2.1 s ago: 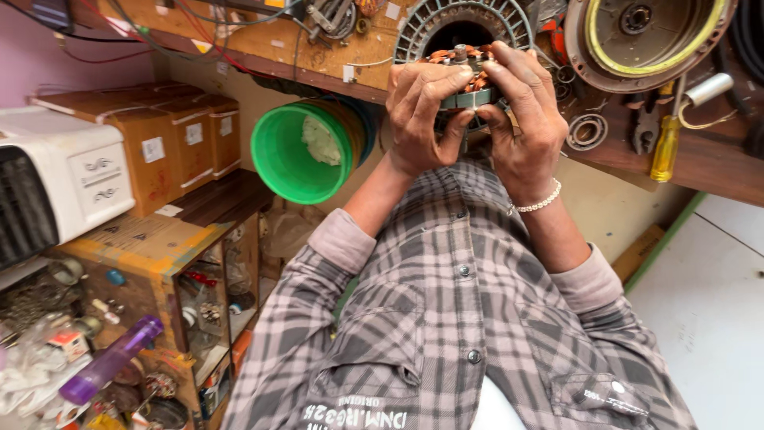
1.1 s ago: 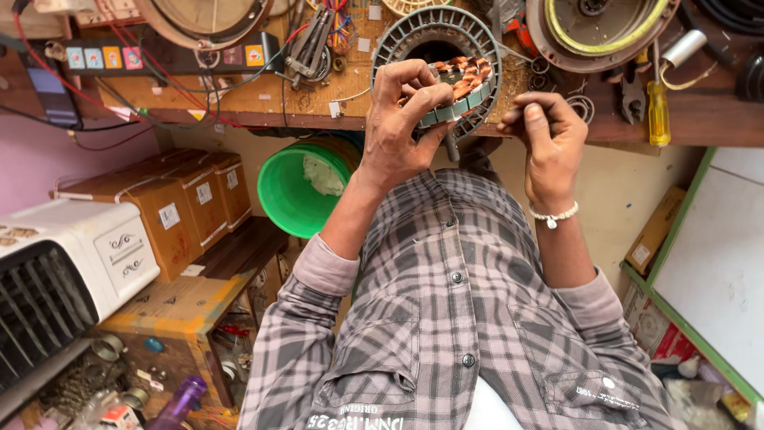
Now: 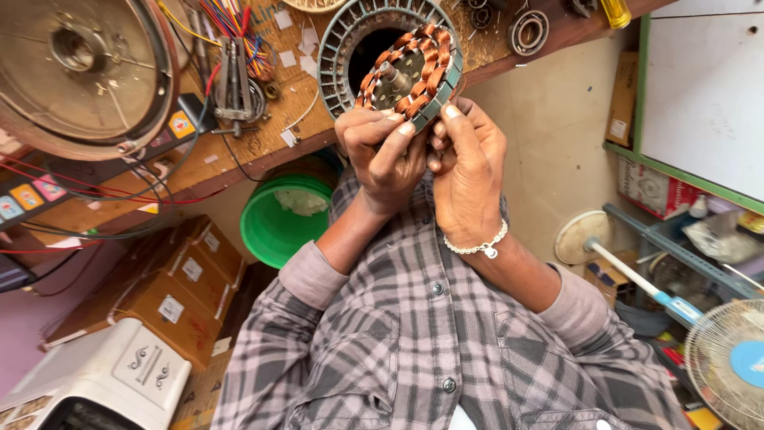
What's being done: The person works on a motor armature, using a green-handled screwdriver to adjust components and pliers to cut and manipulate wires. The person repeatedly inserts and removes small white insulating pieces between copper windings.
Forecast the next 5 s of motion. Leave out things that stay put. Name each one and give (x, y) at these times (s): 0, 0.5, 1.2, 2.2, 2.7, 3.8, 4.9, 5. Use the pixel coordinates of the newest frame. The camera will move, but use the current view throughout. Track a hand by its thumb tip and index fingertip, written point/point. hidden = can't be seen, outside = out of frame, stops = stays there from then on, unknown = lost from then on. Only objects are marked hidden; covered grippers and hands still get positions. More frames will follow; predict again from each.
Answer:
copper-wound motor armature: (412, 79) (404, 82) (325, 129) stops
small white insulating piece: (439, 110) (421, 145) (395, 193) (397, 210) (389, 209) (401, 198) (389, 219) (389, 217)
left hand: (429, 116)/(409, 129) (429, 151)/(373, 126) (391, 198)/(392, 191) (391, 217)/(390, 210) (383, 216)/(380, 208) (391, 210)/(381, 204) (381, 227)/(385, 218) (381, 225)/(382, 217)
right hand: (454, 105)/(443, 109) (493, 133)/(482, 137) (391, 198)/(394, 184) (407, 205)/(413, 209) (394, 202)/(398, 201) (400, 186)/(399, 177) (388, 216)/(397, 212) (388, 214)/(398, 211)

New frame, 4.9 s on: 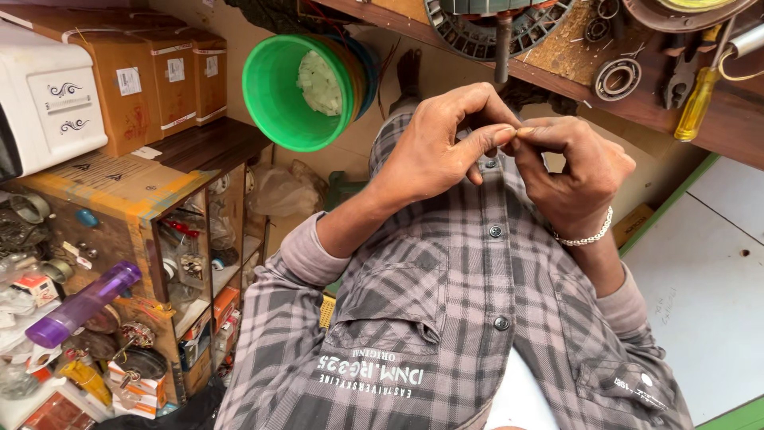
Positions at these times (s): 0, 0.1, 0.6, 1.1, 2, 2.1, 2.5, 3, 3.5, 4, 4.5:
copper-wound motor armature: (499, 6) (499, 6) (499, 6) (499, 6) (499, 6) (499, 6) outside outside stops
small white insulating piece: (517, 131) (517, 130) (515, 126) (500, 109) (529, 116) (566, 86) (552, 15) outside outside outside outside
left hand: (510, 131)/(516, 126) (507, 130)/(511, 124) (510, 128)/(507, 117) (491, 113)/(492, 103) (526, 125)/(520, 102) (528, 110)/(528, 60) outside outside outside outside outside
right hand: (509, 130)/(530, 130) (511, 128)/(531, 130) (521, 125)/(523, 115) (500, 113)/(511, 108) (537, 114)/(535, 113) (569, 86)/(582, 79) (563, 9)/(573, 11) outside outside outside outside

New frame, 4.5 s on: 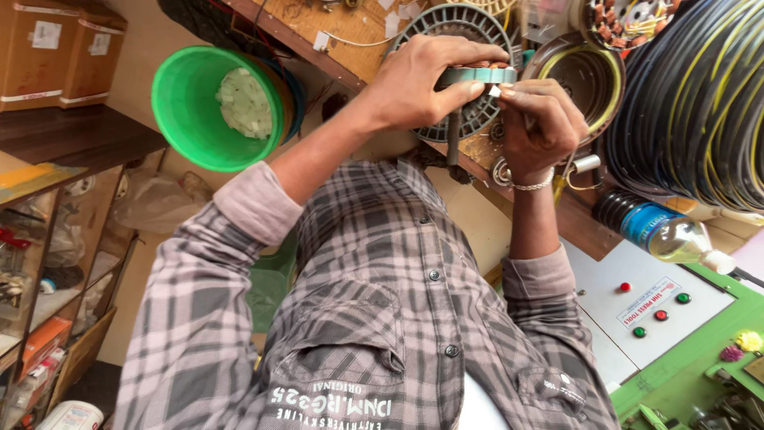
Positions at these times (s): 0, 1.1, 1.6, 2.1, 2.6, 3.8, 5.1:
copper-wound motor armature: (475, 76) (483, 77) (482, 75) (496, 73) (480, 73) (489, 77) (469, 98)
left hand: (480, 90)/(506, 51) (460, 50)/(455, 44) (467, 88)/(484, 48) (478, 93)/(487, 56) (485, 88)/(490, 54) (499, 92)/(491, 66) (462, 122)/(463, 93)
right hand: (499, 88)/(510, 93) (488, 93)/(497, 89) (487, 91)/(496, 88) (492, 89)/(501, 88) (495, 90)/(496, 84) (518, 88)/(511, 80) (483, 132)/(490, 96)

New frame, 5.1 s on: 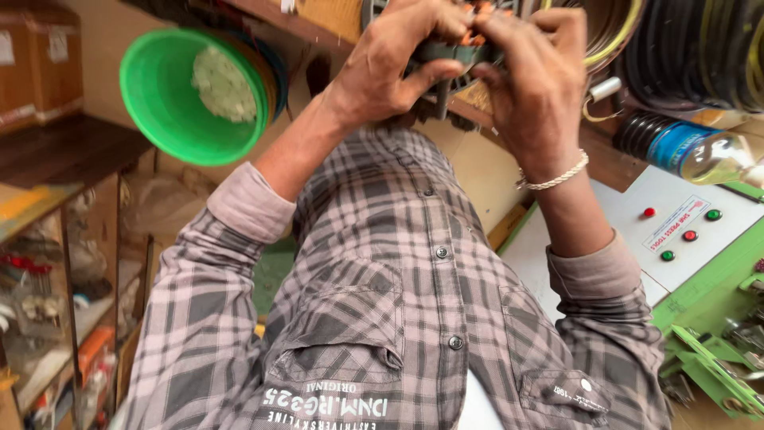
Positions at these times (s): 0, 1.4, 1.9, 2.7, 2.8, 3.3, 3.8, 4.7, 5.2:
copper-wound motor armature: (460, 38) (452, 38) (458, 38) (462, 35) (461, 33) (460, 27) (492, 10) outside (455, 32)
small white insulating piece: hidden (460, 68) (461, 74) (462, 74) (461, 74) (465, 70) (496, 22) (477, 9) (467, 64)
left hand: (459, 70)/(456, 35) (458, 70)/(450, 19) (463, 75)/(457, 25) (464, 76)/(456, 27) (462, 77)/(454, 28) (453, 60)/(462, 13) (465, 25)/outside (449, 20)/outside (466, 69)/(465, 10)
right hand: (485, 78)/(487, 33) (453, 69)/(479, 29) (456, 70)/(479, 39) (456, 70)/(481, 36) (457, 69)/(480, 37) (470, 61)/(479, 44) (502, 21)/(507, 14) (488, 12)/(488, 2) (457, 64)/(483, 19)

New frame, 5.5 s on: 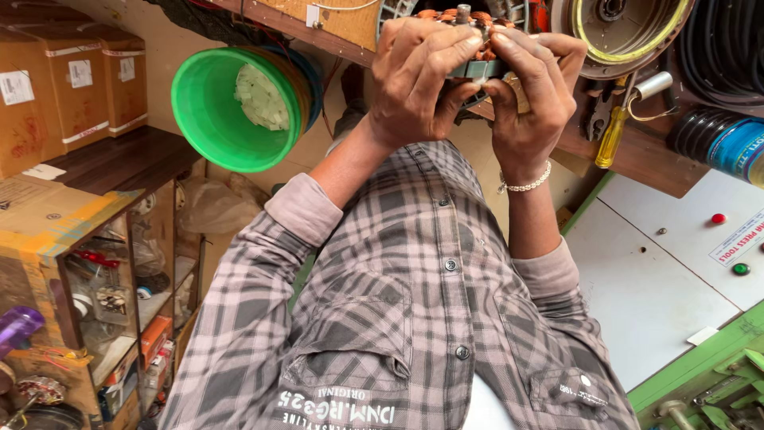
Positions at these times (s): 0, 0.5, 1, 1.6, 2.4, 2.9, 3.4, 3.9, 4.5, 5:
copper-wound motor armature: (470, 48) (461, 53) (459, 52) (456, 53) (472, 45) (485, 49) (485, 48) (465, 50) (481, 56) (467, 59)
left hand: (482, 86)/(473, 38) (484, 86)/(477, 34) (486, 84)/(479, 35) (486, 79)/(478, 34) (471, 70)/(485, 36) (474, 77)/(489, 40) (477, 96)/(492, 48) (475, 94)/(479, 60) (478, 101)/(481, 61) (475, 90)/(475, 65)
right hand: (474, 78)/(496, 34) (476, 81)/(499, 38) (481, 80)/(500, 38) (479, 69)/(496, 36) (500, 87)/(487, 80) (493, 86)/(486, 82) (488, 81)/(489, 85) (475, 95)/(499, 51) (543, 102)/(542, 88) (564, 145)/(559, 137)

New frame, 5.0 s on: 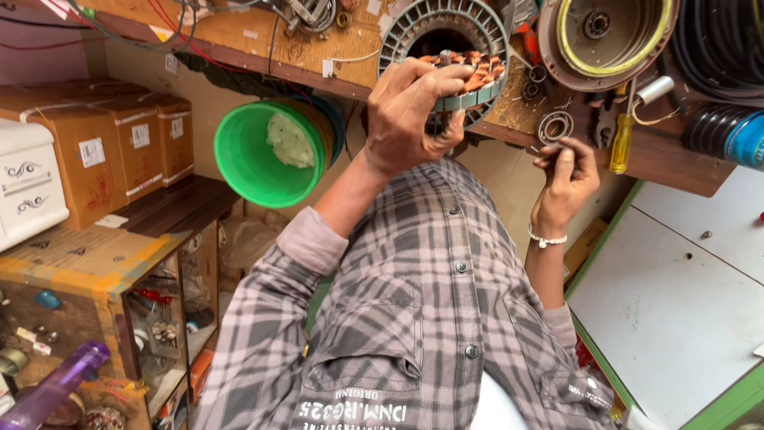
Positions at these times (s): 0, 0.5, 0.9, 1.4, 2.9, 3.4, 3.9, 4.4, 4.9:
copper-wound motor armature: (461, 81) (459, 76) (473, 69) (473, 69) (457, 76) (453, 75) (477, 75) (466, 62) (519, 61)
green-handled screwdriver: hidden hidden hidden (597, 88) (463, 1) (452, 11) (590, 22) outside hidden
left hand: (459, 104)/(454, 83) (453, 118)/(449, 76) (433, 137)/(433, 121) (460, 152)/(464, 113) (443, 95)/(450, 69) (443, 96)/(455, 75) (466, 103)/(457, 64) (426, 100)/(411, 50) (454, 86)/(453, 65)
right hand: (566, 149)/(561, 141) (519, 95)/(512, 91) outside (631, 60)/(616, 73) (485, 37)/outside (488, 47)/outside (571, 58)/(596, 46) (552, 93)/(544, 90) (530, 111)/(522, 118)

